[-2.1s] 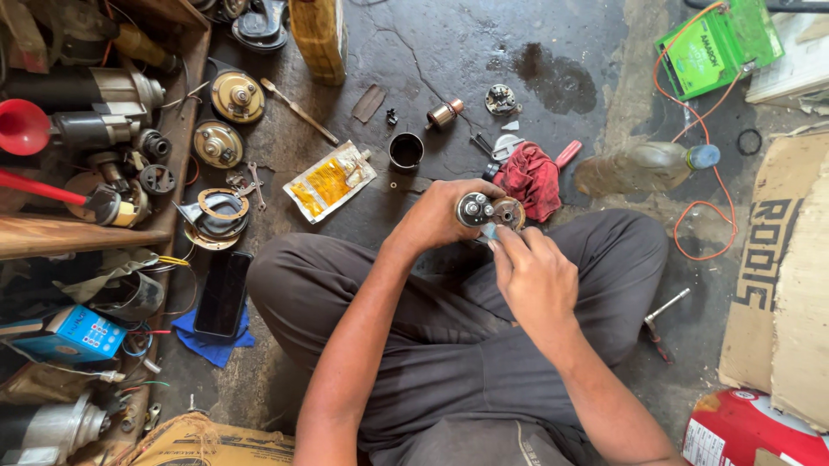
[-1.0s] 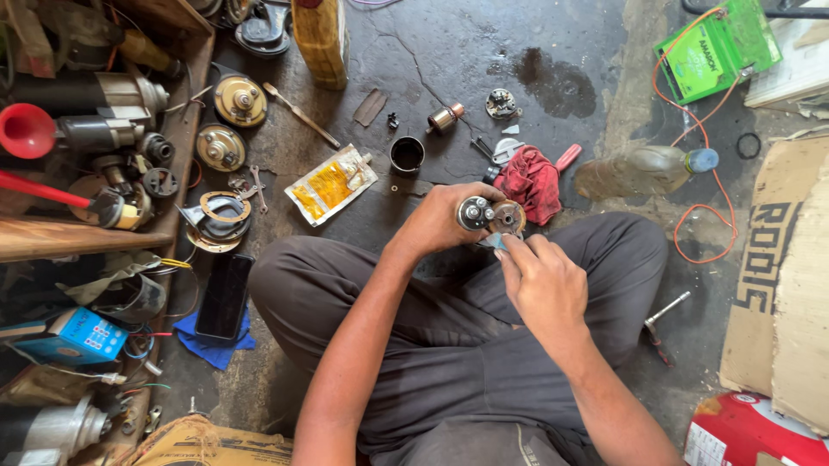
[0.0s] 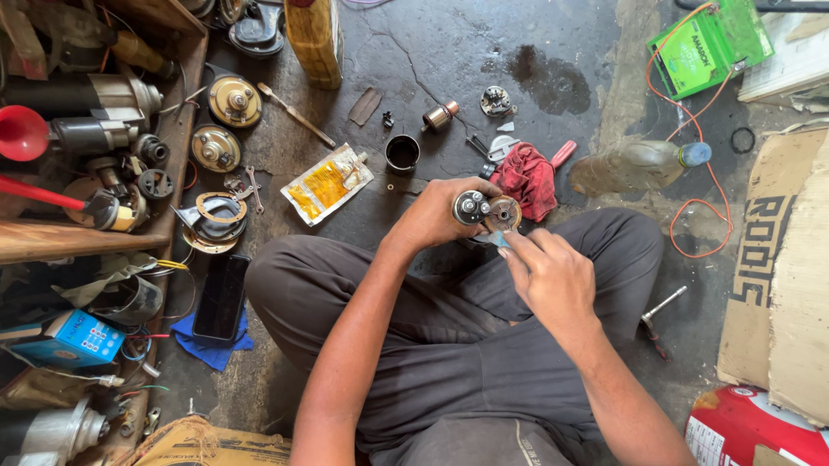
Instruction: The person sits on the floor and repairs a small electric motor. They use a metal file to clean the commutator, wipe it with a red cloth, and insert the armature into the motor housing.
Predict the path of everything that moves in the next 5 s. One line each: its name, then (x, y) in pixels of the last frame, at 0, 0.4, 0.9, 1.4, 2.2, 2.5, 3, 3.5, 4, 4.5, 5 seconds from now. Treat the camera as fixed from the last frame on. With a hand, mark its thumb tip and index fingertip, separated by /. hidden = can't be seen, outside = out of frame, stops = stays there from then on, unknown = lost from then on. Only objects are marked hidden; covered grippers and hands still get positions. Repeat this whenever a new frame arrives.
right hand: (504, 252)/(507, 234) (508, 253)/(509, 235) (514, 253)/(518, 236) (503, 254)/(510, 246) (518, 257)/(523, 247) (512, 253)/(517, 243) (509, 255)/(514, 244) (512, 253)/(514, 237) (515, 251)/(515, 232) stops

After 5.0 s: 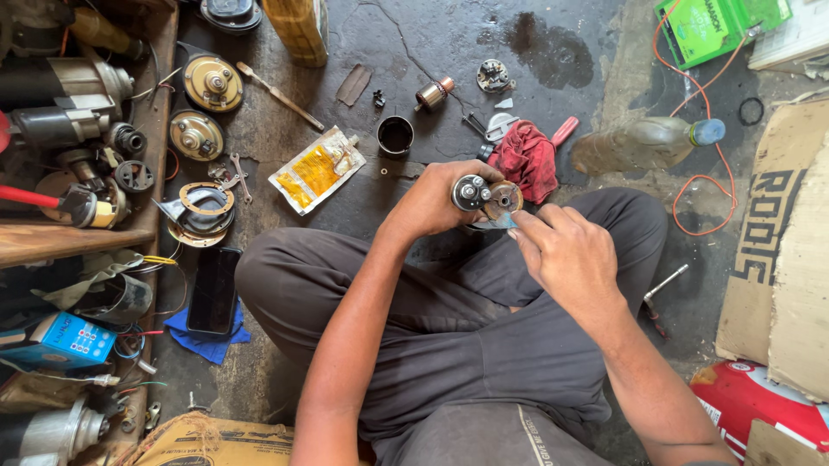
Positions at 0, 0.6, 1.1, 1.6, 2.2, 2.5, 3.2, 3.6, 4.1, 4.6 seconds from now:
flat blue-grey metal file: (506, 221) (503, 220) (497, 217) (502, 218) (499, 216) (497, 213) (564, 226) (543, 225) (522, 215) (522, 217)
left hand: (486, 220)/(497, 177) (486, 216)/(498, 176) (486, 213)/(499, 176) (488, 215)/(502, 175) (488, 217)/(501, 175) (491, 217)/(501, 177) (483, 165)/(497, 157) (491, 112)/(505, 162) (502, 128)/(513, 168) (504, 132)/(515, 167)
right hand: (514, 236)/(517, 215) (510, 236)/(509, 213) (504, 232)/(504, 211) (508, 230)/(509, 210) (504, 229)/(507, 209) (501, 227)/(506, 207) (551, 222)/(556, 202) (530, 216)/(534, 204) (523, 219)/(525, 207) (524, 220)/(525, 208)

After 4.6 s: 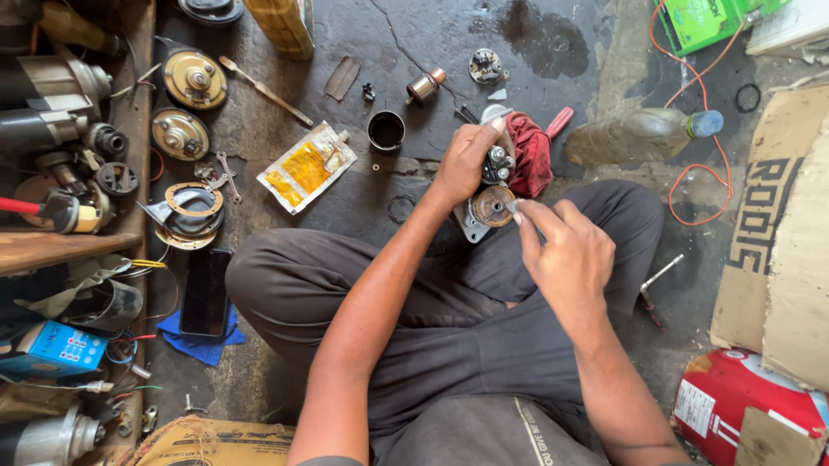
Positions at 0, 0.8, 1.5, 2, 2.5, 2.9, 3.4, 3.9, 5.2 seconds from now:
flat blue-grey metal file: (517, 211) (513, 204) (530, 212) (533, 224) (529, 223) (535, 227) (534, 220) (534, 214) (537, 195)

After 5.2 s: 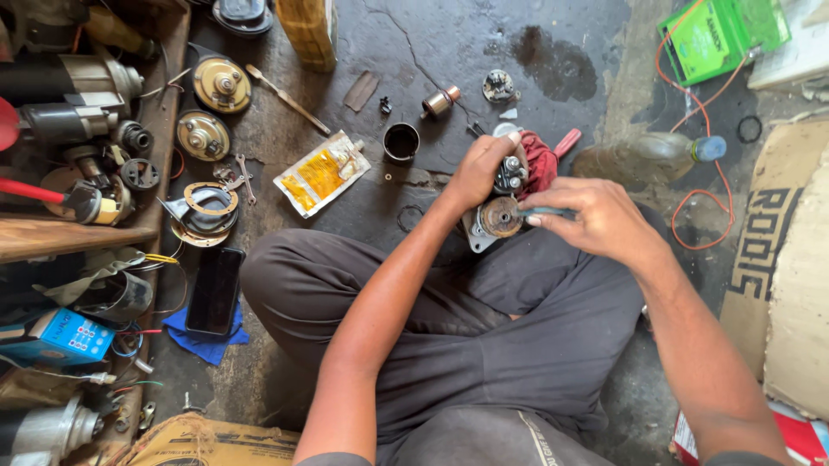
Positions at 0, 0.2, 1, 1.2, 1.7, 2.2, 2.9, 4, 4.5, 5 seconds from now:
flat blue-grey metal file: (544, 212) (543, 211) (543, 209) (542, 214) (561, 185) (551, 190) (557, 134) (562, 140) stops
black rubber O-ring: (411, 219) (411, 219) (411, 219) (411, 219) (411, 219) (411, 219) hidden (501, 210) (499, 207) (497, 205)
left hand: (512, 134)/(522, 169) (513, 134)/(524, 170) (520, 135)/(527, 144) (518, 131)/(528, 160) (506, 150)/(520, 194) (497, 165)/(521, 194) (420, 177)/(415, 171) (496, 199)/(512, 177) (472, 182)/(477, 177) (474, 193)/(467, 194)
right hand: (534, 222)/(526, 203) (534, 224)/(528, 204) (532, 219)/(526, 200) (535, 222)/(529, 204) (550, 201)/(562, 175) (540, 214)/(554, 181) (531, 142)/(552, 106) (505, 260)/(540, 194) (504, 236)/(532, 190) (488, 229)/(515, 185)

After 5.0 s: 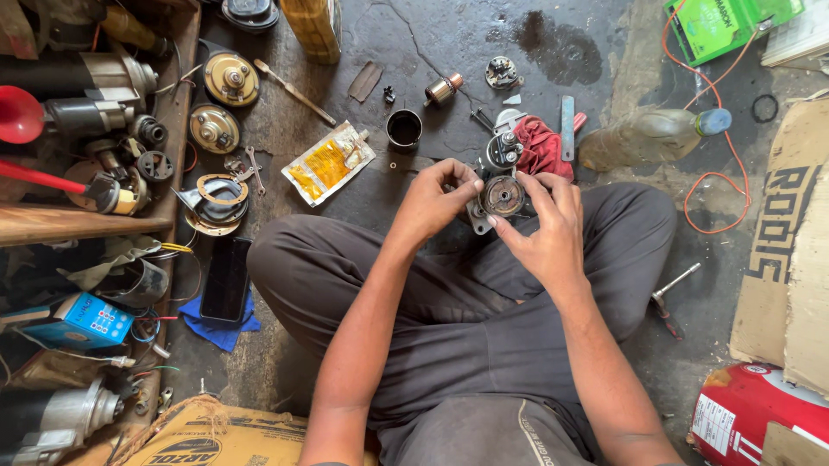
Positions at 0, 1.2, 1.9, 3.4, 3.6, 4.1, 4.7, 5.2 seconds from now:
black rubber O-ring: (503, 195) (509, 200) (525, 196) (507, 199) stops
left hand: (479, 184)/(473, 185) (491, 195)/(482, 195) (504, 192)/(497, 184) (494, 201)/(482, 190) (488, 188)/(482, 189) (493, 189)/(487, 189) (493, 203)/(485, 193) (492, 204)/(482, 192)
right hand: (494, 219)/(520, 173) (500, 222)/(521, 177) (548, 192)/(522, 210) (506, 225)/(519, 179) (505, 225)/(518, 178) (509, 224)/(520, 179) (501, 225)/(519, 181) (500, 227)/(516, 181)

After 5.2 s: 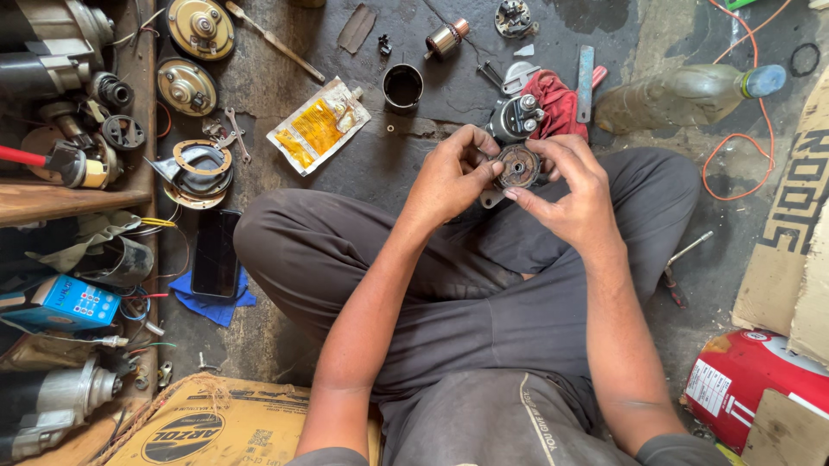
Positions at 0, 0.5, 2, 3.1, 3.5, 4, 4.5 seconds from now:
left hand: (500, 168)/(489, 155) (513, 181)/(511, 144) (511, 196)/(496, 150) (515, 202)/(499, 155) (513, 187)/(494, 143) (480, 166)/(488, 142) (492, 172)/(494, 142)
right hand: (508, 194)/(529, 144) (544, 175)/(534, 148) (516, 152)/(522, 148) (520, 156)/(520, 139) (527, 150)/(525, 136) (504, 186)/(525, 136) (507, 186)/(529, 137)

